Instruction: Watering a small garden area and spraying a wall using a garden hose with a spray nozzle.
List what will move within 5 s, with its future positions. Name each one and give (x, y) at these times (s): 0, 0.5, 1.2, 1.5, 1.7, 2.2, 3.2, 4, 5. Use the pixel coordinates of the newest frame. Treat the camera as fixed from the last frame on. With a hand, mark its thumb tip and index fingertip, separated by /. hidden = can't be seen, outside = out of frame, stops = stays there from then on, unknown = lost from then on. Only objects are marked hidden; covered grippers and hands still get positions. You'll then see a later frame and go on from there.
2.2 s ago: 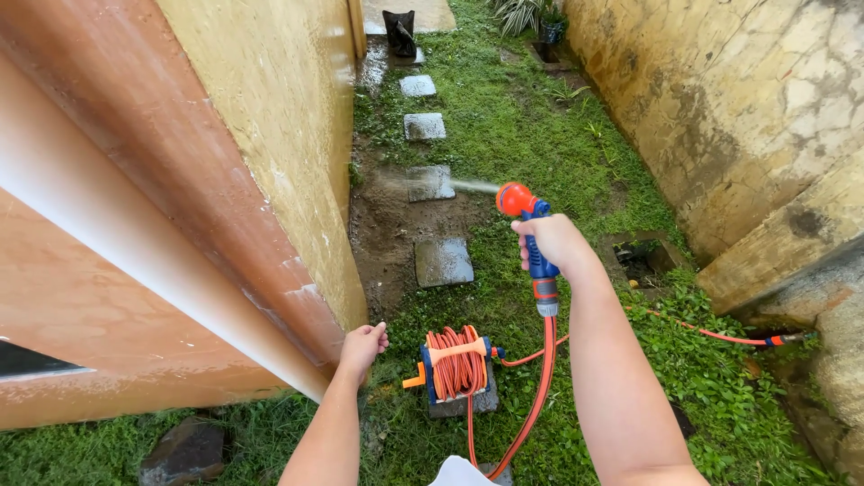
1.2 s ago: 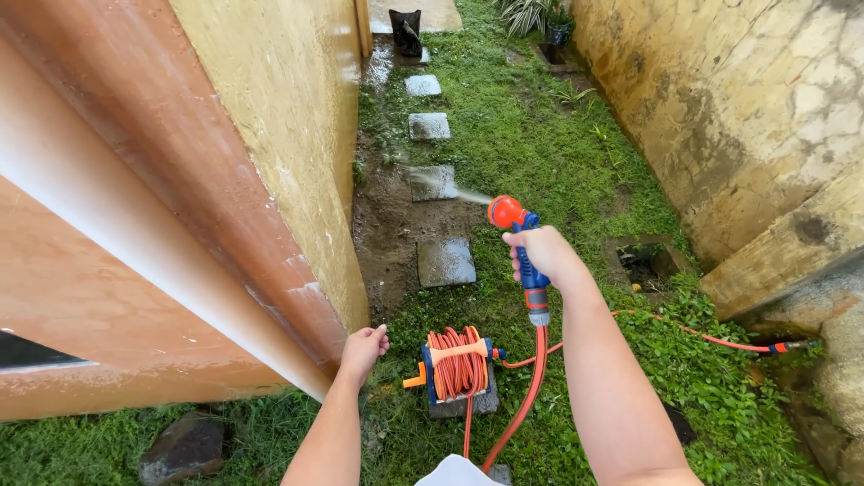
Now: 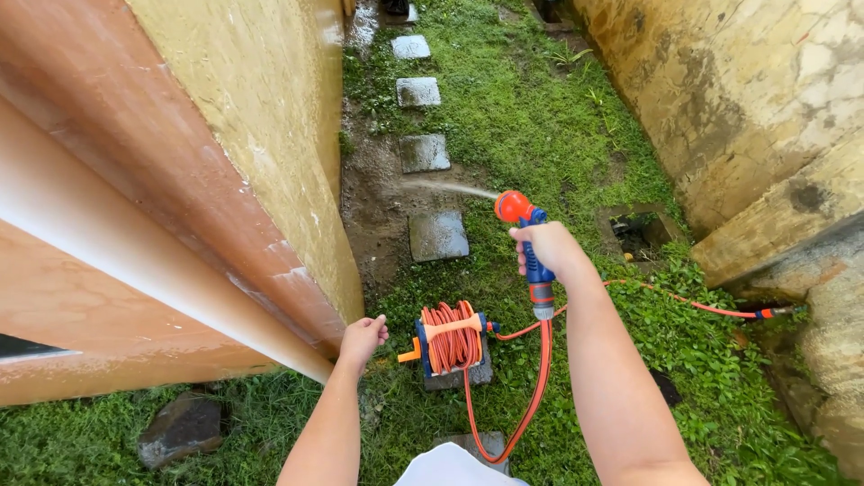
orange and blue hose spray nozzle: (532, 243) (507, 250) (526, 232) (537, 256) (552, 270) (556, 285) (449, 224) (465, 199) (472, 201)
left hand: (384, 318)/(387, 330) (385, 320)/(388, 332) (380, 317)/(384, 329) (390, 318)/(393, 331) (398, 319)/(400, 331) (416, 308)/(417, 321) (441, 255)/(458, 256) (463, 238)/(470, 235) (469, 242)/(477, 243)
right hand: (512, 237)/(512, 247) (487, 244)/(492, 258) (507, 227)/(509, 241) (520, 248)/(521, 259) (532, 263)/(533, 274) (538, 274)/(536, 289) (425, 216)/(422, 233) (444, 189)/(441, 208) (450, 191)/(445, 210)

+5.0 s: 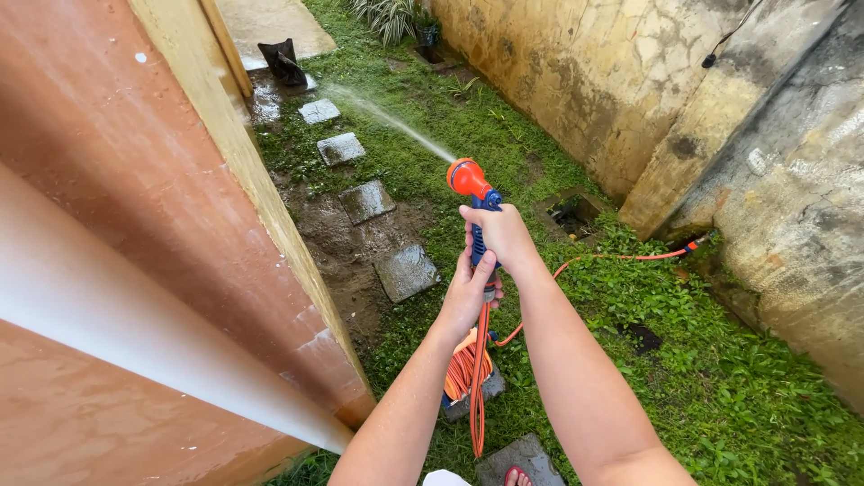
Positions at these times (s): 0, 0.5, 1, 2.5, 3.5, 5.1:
orange and blue hose spray nozzle: (482, 217) (489, 211) (498, 203) (527, 305) (506, 289) hidden
left hand: (493, 251)/(491, 253) (498, 248)/(493, 245) (503, 244)/(502, 242) (532, 314)/(545, 332) (515, 318)/(510, 337) unknown
right hand: (463, 215)/(464, 231) (470, 210)/(470, 226) (478, 204)/(477, 220) (505, 296)/(509, 313) (526, 239)/(494, 278) (556, 426)/(557, 437)

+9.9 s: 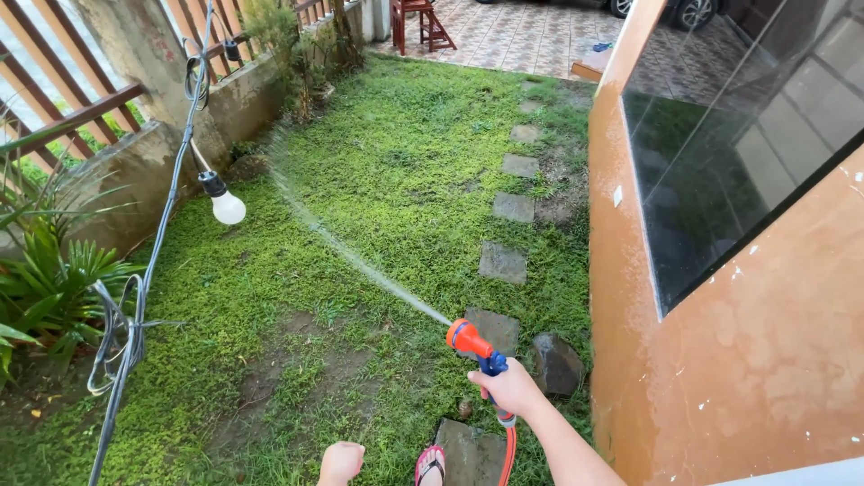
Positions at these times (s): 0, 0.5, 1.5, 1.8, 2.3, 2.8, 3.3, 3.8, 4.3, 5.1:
orange and blue hose spray nozzle: (489, 362) (476, 365) (423, 388) (474, 350) (507, 364) (511, 366) outside outside outside (612, 446)
left hand: (361, 447)/(363, 456) (365, 412)/(365, 417) (347, 442)/(350, 451) (355, 434)/(360, 444) (391, 376)/(397, 370) (414, 287)/(417, 287) (421, 371)/(431, 372) (458, 409)/(465, 411) (439, 417)/(456, 421) (538, 349)/(543, 346)
right hand: (471, 375)/(485, 392) (459, 381)/(473, 398) (416, 409)/(432, 419) (460, 365)/(471, 384) (495, 380)/(503, 391) (501, 385)/(511, 387) outside outside outside (593, 443)/(603, 467)

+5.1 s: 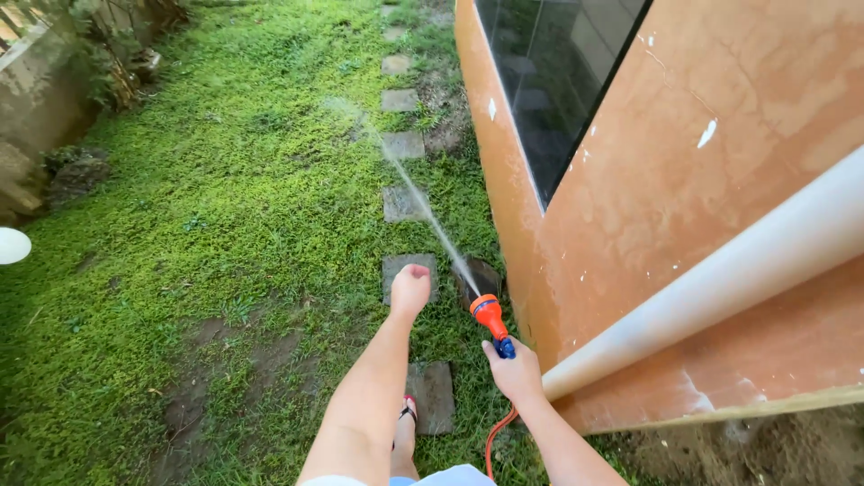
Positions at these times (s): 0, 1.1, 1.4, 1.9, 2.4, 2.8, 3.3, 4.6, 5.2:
orange and blue hose spray nozzle: (501, 342) (496, 304) (479, 303) (459, 299) (493, 294) (517, 291) (492, 297) (473, 398) (467, 362)
left hand: (423, 279)/(428, 275) (310, 357)/(321, 359) (281, 427)/(280, 436) (283, 427)/(281, 421) (289, 423)/(287, 416) (306, 400)/(306, 389) (362, 310)/(366, 296) (325, 361)/(333, 373) (325, 371)/(331, 386)
right hand: (485, 345)/(497, 362) (477, 306)/(490, 328) (460, 307)/(468, 331) (441, 304)/(449, 327) (474, 295)/(477, 320) (498, 292)/(497, 316) (472, 299)/(476, 320) (459, 406)/(467, 410) (453, 372)/(463, 389)

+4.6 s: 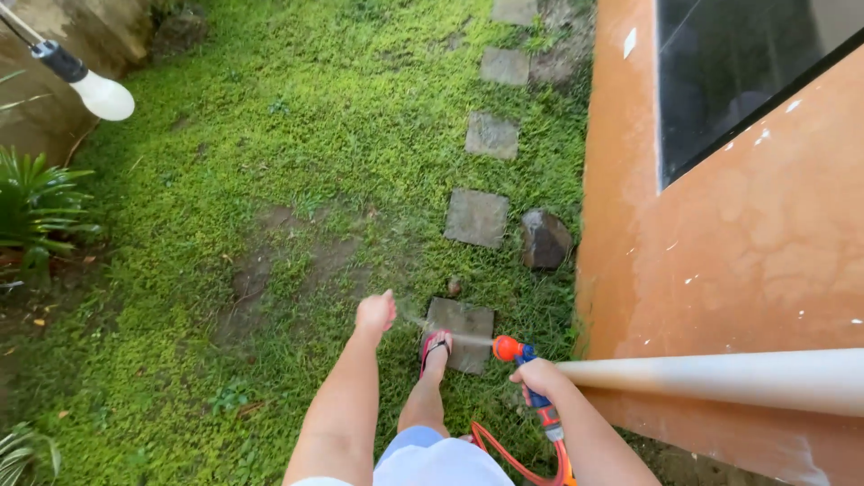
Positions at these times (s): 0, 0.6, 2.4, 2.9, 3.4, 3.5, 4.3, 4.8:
orange and blue hose spray nozzle: (531, 375) (537, 342) (559, 379) (591, 435) outside outside outside outside
left hand: (390, 293)/(395, 306) (388, 302)/(391, 319) (387, 325)/(389, 341) (394, 320)/(398, 334) unknown
right hand: (513, 378)/(521, 386) (519, 346)/(527, 368) (547, 396)/(550, 399) unknown

